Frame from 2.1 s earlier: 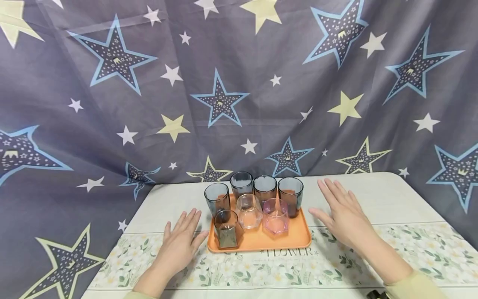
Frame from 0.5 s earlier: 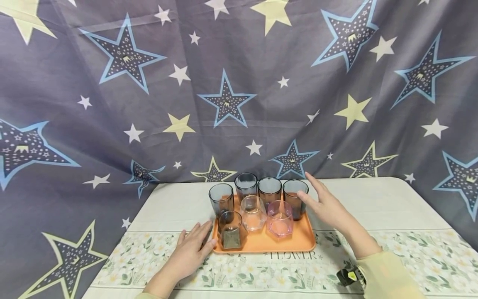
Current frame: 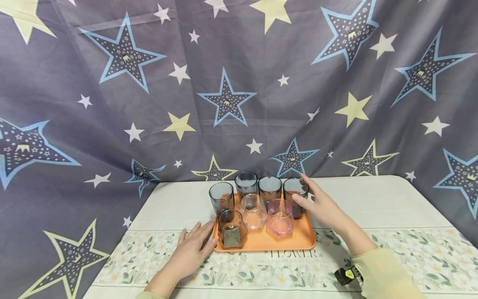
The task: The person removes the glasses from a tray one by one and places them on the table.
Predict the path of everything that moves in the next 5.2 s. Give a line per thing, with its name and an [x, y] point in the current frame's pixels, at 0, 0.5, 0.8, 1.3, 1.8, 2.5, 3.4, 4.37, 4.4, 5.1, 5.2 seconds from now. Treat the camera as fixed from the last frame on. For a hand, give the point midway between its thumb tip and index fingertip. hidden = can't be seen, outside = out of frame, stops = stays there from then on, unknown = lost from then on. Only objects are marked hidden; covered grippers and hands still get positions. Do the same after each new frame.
blue-gray glass tumbler: [295, 198] [296, 198] [295, 198] [296, 198] [296, 198] [299, 196] [322, 187] stops
right hand: [292, 183] [291, 183] [291, 183] [291, 183] [291, 183] [295, 183] [320, 174] stops

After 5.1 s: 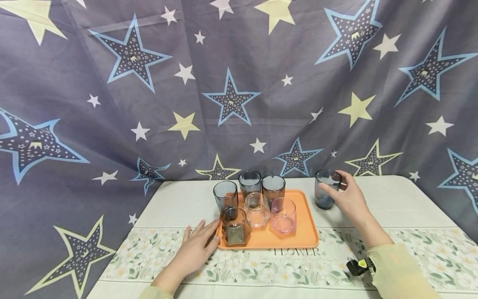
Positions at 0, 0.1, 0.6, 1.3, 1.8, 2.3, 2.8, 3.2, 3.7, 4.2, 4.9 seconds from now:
blue-gray glass tumbler: [273, 194] [273, 194] [273, 194] [273, 194] [273, 194] [273, 194] [274, 193] [273, 192] [274, 193] [274, 193] [281, 181]
right hand: [323, 176] [323, 176] [325, 165] [288, 161] [271, 173] [267, 178] [267, 181] [268, 181] [268, 182] [268, 183] [276, 171]

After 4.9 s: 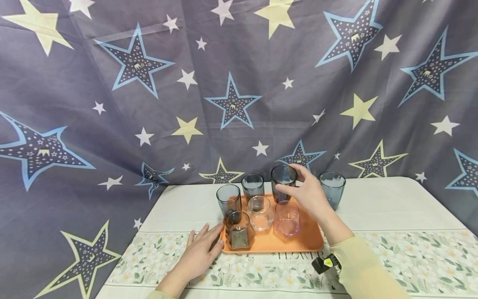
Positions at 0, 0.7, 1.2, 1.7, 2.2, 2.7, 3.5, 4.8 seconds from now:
blue-gray glass tumbler: [284, 184] [302, 171] [326, 171] [359, 166] [369, 166] [369, 174] [363, 188] [358, 191]
right hand: [279, 174] [298, 158] [322, 158] [357, 152] [368, 153] [368, 160] [360, 171] [354, 176]

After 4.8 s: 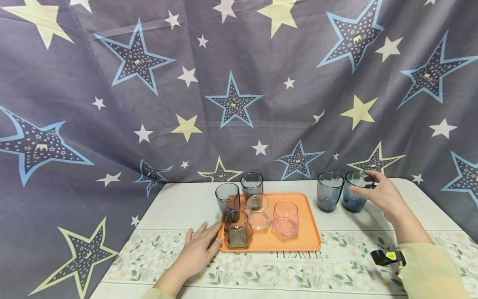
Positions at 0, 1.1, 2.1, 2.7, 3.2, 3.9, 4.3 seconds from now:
right hand: [353, 176] [355, 166] [286, 160] [255, 172] [250, 175] [248, 179] [247, 180]

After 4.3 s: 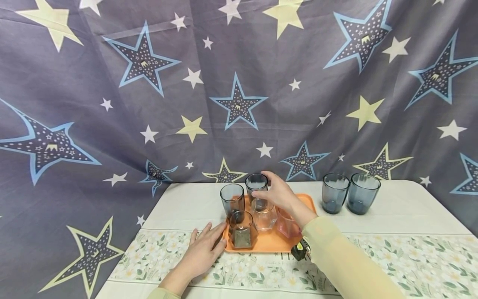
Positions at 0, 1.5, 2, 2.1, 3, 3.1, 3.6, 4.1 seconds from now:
blue-gray glass tumbler: [257, 190] [264, 177] [277, 173] [281, 171] [315, 172] [320, 173] [341, 179] [364, 177]
right hand: [252, 181] [260, 170] [273, 163] [279, 162] [315, 161] [320, 162] [339, 166] [361, 164]

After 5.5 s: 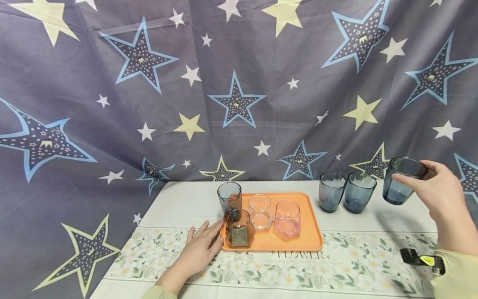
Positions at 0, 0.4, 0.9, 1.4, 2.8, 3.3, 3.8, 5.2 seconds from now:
blue-gray glass tumbler: [403, 180] [396, 187] [392, 192] [389, 194] stops
right hand: [407, 168] [400, 174] [393, 179] [390, 182] [388, 181] [392, 172] [367, 159] [243, 174]

